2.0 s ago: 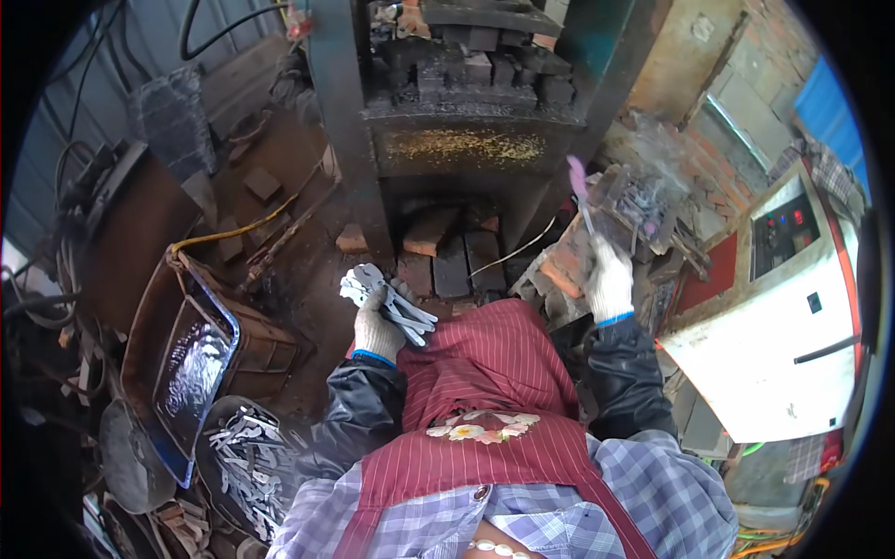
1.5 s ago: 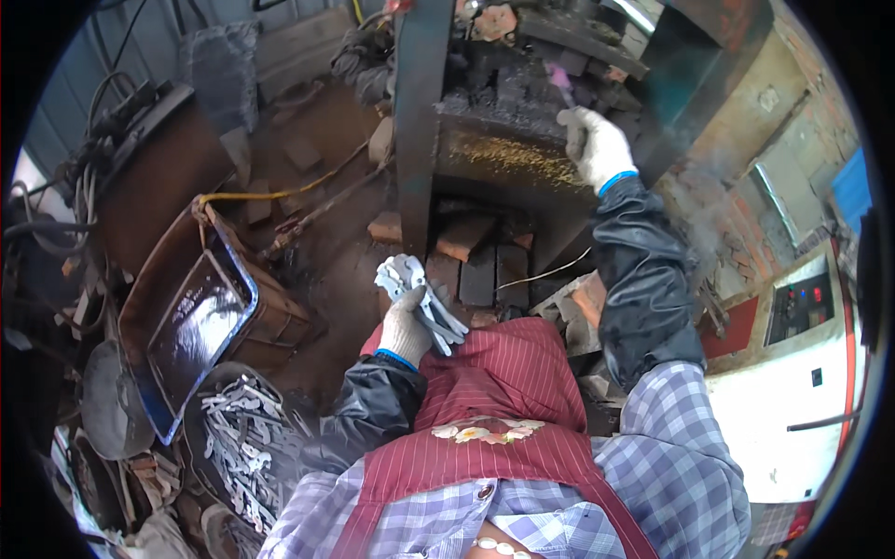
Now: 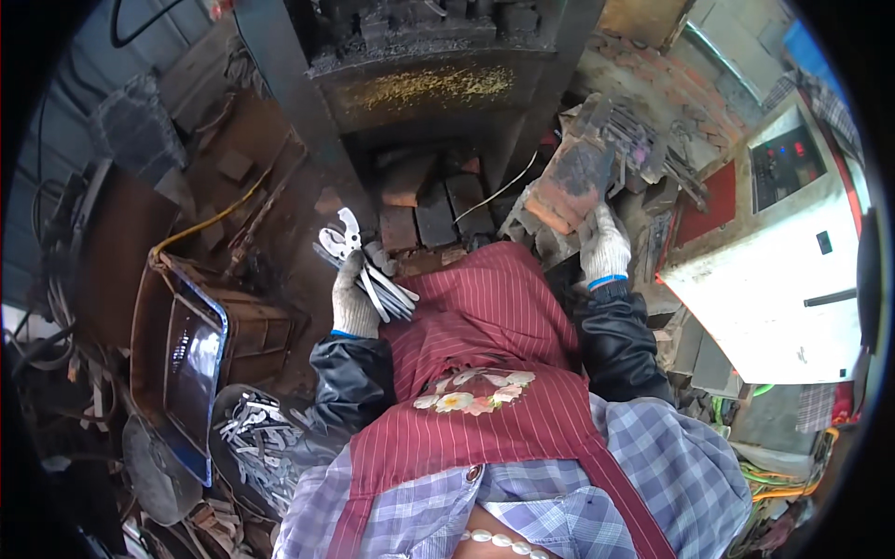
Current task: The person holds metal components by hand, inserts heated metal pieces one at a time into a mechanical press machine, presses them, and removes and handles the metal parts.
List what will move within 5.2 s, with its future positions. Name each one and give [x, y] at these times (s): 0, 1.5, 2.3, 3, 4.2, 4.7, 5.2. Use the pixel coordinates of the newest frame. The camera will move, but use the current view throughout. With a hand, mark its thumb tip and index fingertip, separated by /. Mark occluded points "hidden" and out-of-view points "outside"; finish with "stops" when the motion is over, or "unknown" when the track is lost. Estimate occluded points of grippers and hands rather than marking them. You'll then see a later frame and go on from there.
bunch of flat metal plier blanks: [361, 268] [357, 263] [318, 261] [357, 276] [355, 268] [353, 265] [359, 270]
flat metal plier blank: [432, 7] [425, 52] hidden hidden hidden hidden hidden
flat metal plier blank: [628, 168] hidden hidden [638, 169] outside [435, 5] [435, 5]
flat metal plier blank: [606, 179] hidden hidden [624, 158] stops
flat metal plier blank: hidden hidden hidden hidden hidden [359, 263] [518, 208]
left hand: [355, 258]/[369, 247] [360, 249]/[368, 240] [345, 267]/[356, 253] [338, 254]/[350, 251] [346, 263]/[351, 241] [343, 254]/[350, 235] [348, 256]/[359, 245]
right hand: [603, 209]/[600, 204] [446, 82]/[444, 95] [286, 306]/[295, 310] [639, 186]/[627, 189] [458, 8]/[442, 26] [412, 277]/[415, 277] [565, 246]/[554, 255]

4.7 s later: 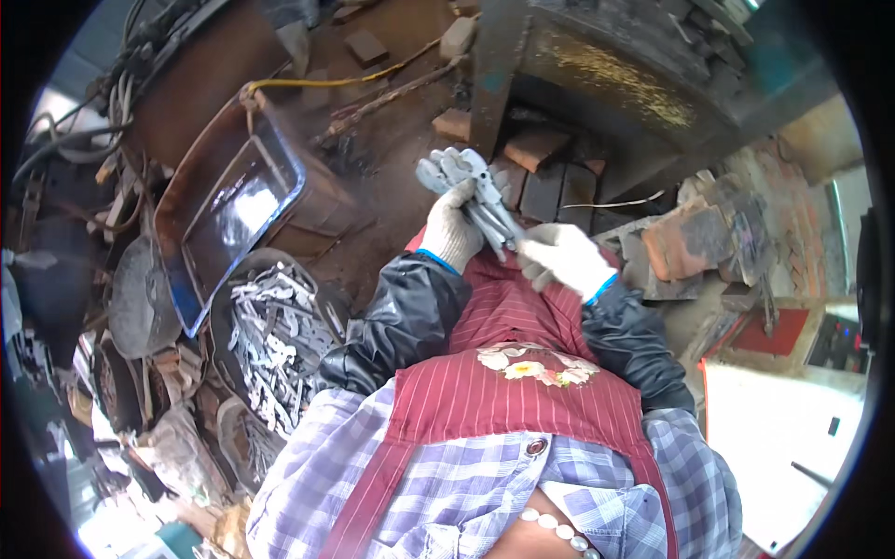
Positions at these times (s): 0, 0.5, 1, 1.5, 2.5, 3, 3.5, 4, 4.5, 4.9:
bunch of flat metal plier blanks: [467, 197] [469, 204] [483, 209] [470, 209] [480, 193] [433, 174] [472, 207] [473, 205] [473, 202] [464, 204]
flat metal plier blank: [681, 31] [681, 31] [681, 31] [681, 31] [487, 126] hidden hidden hidden hidden hidden
flat metal plier blank: [735, 243] [735, 243] [735, 243] [735, 243] [735, 243] [735, 243] [735, 243] [734, 261] [699, 54] [660, 6]
flat metal plier blank: [491, 200] [659, 237] [742, 271] [747, 260] [747, 260] [747, 260] [747, 260] [747, 260] hidden hidden
left hand: [465, 181]/[476, 166] [467, 185]/[480, 180] [480, 193]/[494, 179] [473, 190]/[479, 180] [486, 179]/[486, 169] [468, 197]/[484, 191] [473, 183]/[482, 185] [471, 181]/[483, 180] [474, 186]/[481, 178] [466, 190]/[477, 181]
right hand: [526, 240]/[523, 240] [666, 290]/[652, 291] [728, 295]/[722, 289] [710, 276]/[698, 273] [550, 122]/[548, 151] [299, 222]/[306, 235] [716, 274]/[698, 268] [722, 287]/[710, 278] [716, 104]/[693, 99] [680, 31]/[658, 36]

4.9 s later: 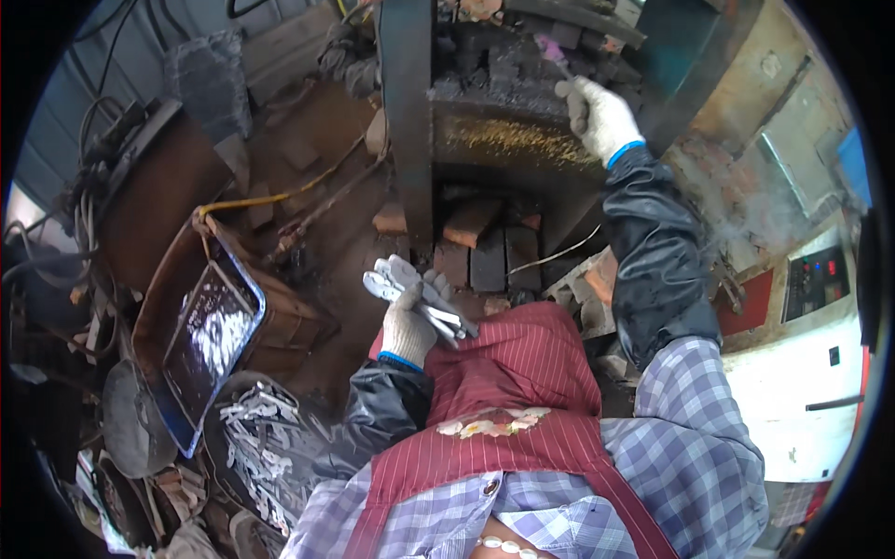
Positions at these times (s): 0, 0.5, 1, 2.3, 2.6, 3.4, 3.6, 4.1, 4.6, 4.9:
bunch of flat metal plier blanks: [417, 296] [420, 293] [438, 293] [435, 299] [442, 296] [433, 285] [430, 287] [421, 293] [436, 297] [424, 298]
flat metal plier blank: [557, 59] [567, 66] [567, 66] [567, 66] [567, 66] [327, 293] [212, 329] hidden hidden hidden
flat metal plier blank: hidden hidden [467, 281] [682, 249] stops
left hand: [415, 284]/[425, 273] [420, 281]/[425, 258] [445, 280]/[447, 270] [433, 287]/[440, 270] [453, 291]/[455, 275] [437, 270]/[440, 263] [440, 280]/[446, 268] [418, 272]/[428, 268] [431, 273]/[441, 268] [417, 274]/[426, 269]
right hand: [581, 76]/[562, 88] [486, 309]/[484, 301] [508, 314]/[513, 301] [681, 272]/[663, 274] [632, 173]/[612, 180] [367, 258]/[384, 283] [242, 303]/[257, 329] [568, 270]/[558, 271] [659, 270]/[652, 264] [692, 299]/[678, 294]

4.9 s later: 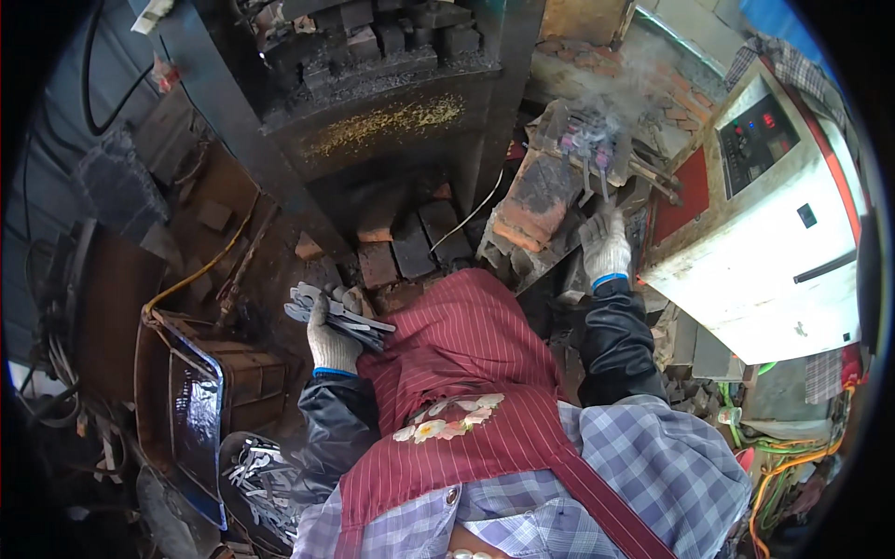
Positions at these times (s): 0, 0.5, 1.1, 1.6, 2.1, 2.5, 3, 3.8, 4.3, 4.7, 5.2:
bunch of flat metal plier blanks: [337, 314] [342, 311] [344, 307] [345, 310] [334, 306] [335, 306] [354, 305] [347, 306] [348, 304] [347, 300] [346, 296]
flat metal plier blank: [603, 173] [609, 192] [396, 47] [365, 40] [366, 44] [366, 44] [366, 44] [366, 44] [366, 44] [356, 38] [290, 277]
flat metal plier blank: hidden hidden hidden hidden hidden [336, 314] [531, 209] [604, 170] [586, 168] stops
left hand: [322, 295]/[330, 287] [329, 293]/[336, 286] [337, 293]/[343, 283] [339, 297]/[344, 287] [316, 296]/[329, 274] [326, 298]/[342, 272] [348, 288]/[360, 279] [340, 292]/[347, 285] [339, 296]/[341, 283] [339, 287]/[341, 279] [337, 283]/[336, 277]
right hand: [618, 208]/[603, 208] [617, 222]/[610, 219] [435, 58]/[424, 68] [401, 42]/[392, 57] [373, 242]/[378, 245] [394, 315]/[398, 315] [557, 253]/[549, 259] [613, 190]/[609, 191] [517, 177]/[520, 169] [383, 57]/[376, 69] [317, 235]/[340, 255]

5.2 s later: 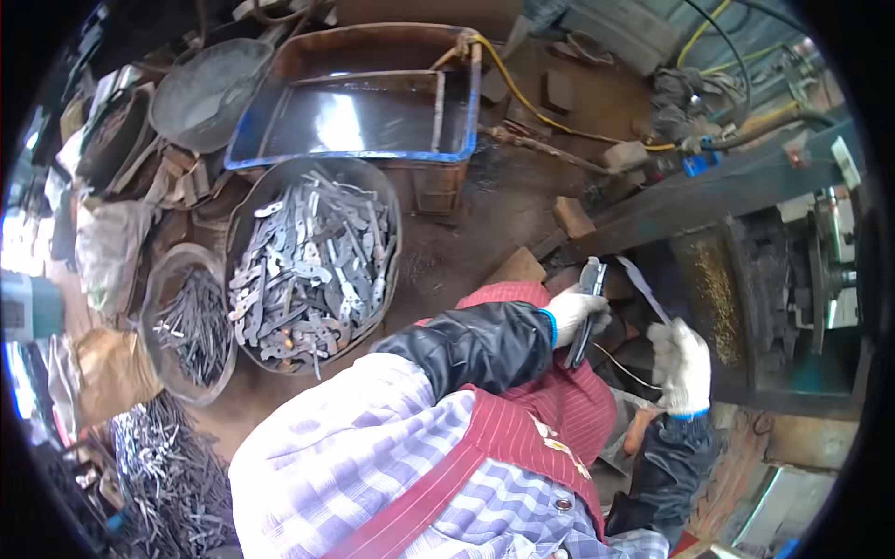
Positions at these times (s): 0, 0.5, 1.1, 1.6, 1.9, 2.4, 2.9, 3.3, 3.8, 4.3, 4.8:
bunch of flat metal plier blanks: [587, 307] [584, 272] [579, 314] [575, 307] [580, 315] [583, 315] [583, 302] [581, 310] [584, 318] [577, 319] [585, 323]
flat metal plier blank: [691, 459] [691, 459] [691, 459] [687, 457] [767, 369] [787, 296] [784, 312] stops
flat metal plier blank: hidden hidden hidden hidden hidden hidden [620, 322] [625, 335] [677, 449] [693, 453] [710, 465]
left hand: [603, 299]/[602, 293] [593, 317]/[598, 312] [594, 308]/[599, 305] [585, 296]/[591, 293] [591, 304]/[598, 298] [595, 312]/[600, 297] [598, 298]/[607, 287] [596, 310]/[602, 300] [600, 314]/[607, 306] [593, 311]/[596, 314] [596, 301]/[604, 308]
right hand: [682, 317]/[659, 329] [476, 258]/[462, 250] [673, 457]/[671, 447] [662, 468]/[660, 459] [743, 402]/[735, 389] [781, 323]/[766, 312] [597, 363]/[592, 355] [602, 373]/[614, 364] [645, 465]/[641, 456] [674, 457]/[671, 446] [701, 418]/[690, 408]

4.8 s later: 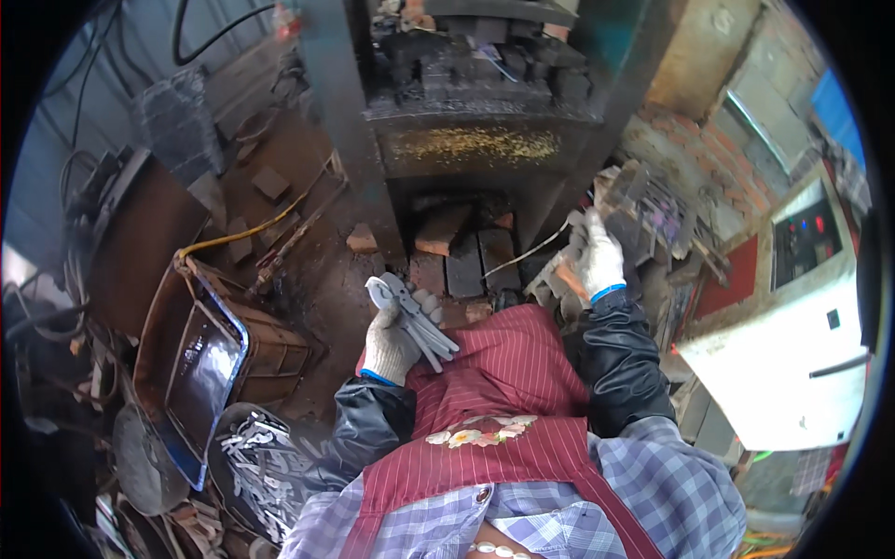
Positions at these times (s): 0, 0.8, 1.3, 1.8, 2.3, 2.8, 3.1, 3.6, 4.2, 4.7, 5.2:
bunch of flat metal plier blanks: [410, 317] [417, 298] [365, 290] [401, 312] [401, 314] [406, 310] [400, 314] [398, 308] [413, 315] [405, 315] [405, 317]
flat metal plier blank: [492, 60] [396, 214] hidden hidden hidden hidden hidden hidden hidden hidden hidden
flat metal plier blank: [666, 235] [666, 235] [666, 235] [666, 235] [660, 246] [545, 111] [489, 61] stops
flat metal plier blank: hidden hidden hidden hidden hidden hidden hidden hidden [433, 297] [652, 252] [667, 231]
left hand: [391, 300]/[409, 288] [411, 291]/[411, 279] [401, 310]/[398, 296] [398, 296]/[404, 287] [392, 299]/[400, 288] [406, 301]/[403, 284] [398, 302]/[397, 286] [396, 299]/[396, 278] [405, 297]/[405, 283] [398, 298]/[400, 284] [397, 303]/[399, 288]
right hand: [596, 208]/[580, 216] [458, 197]/[462, 219] [229, 368]/[243, 378] [630, 266]/[617, 268] [655, 266]/[647, 261] [588, 158]/[573, 160] [527, 84]/[517, 88] [460, 215]/[459, 221] [481, 315]/[484, 304] [654, 282]/[641, 280] [655, 243]/[646, 241]

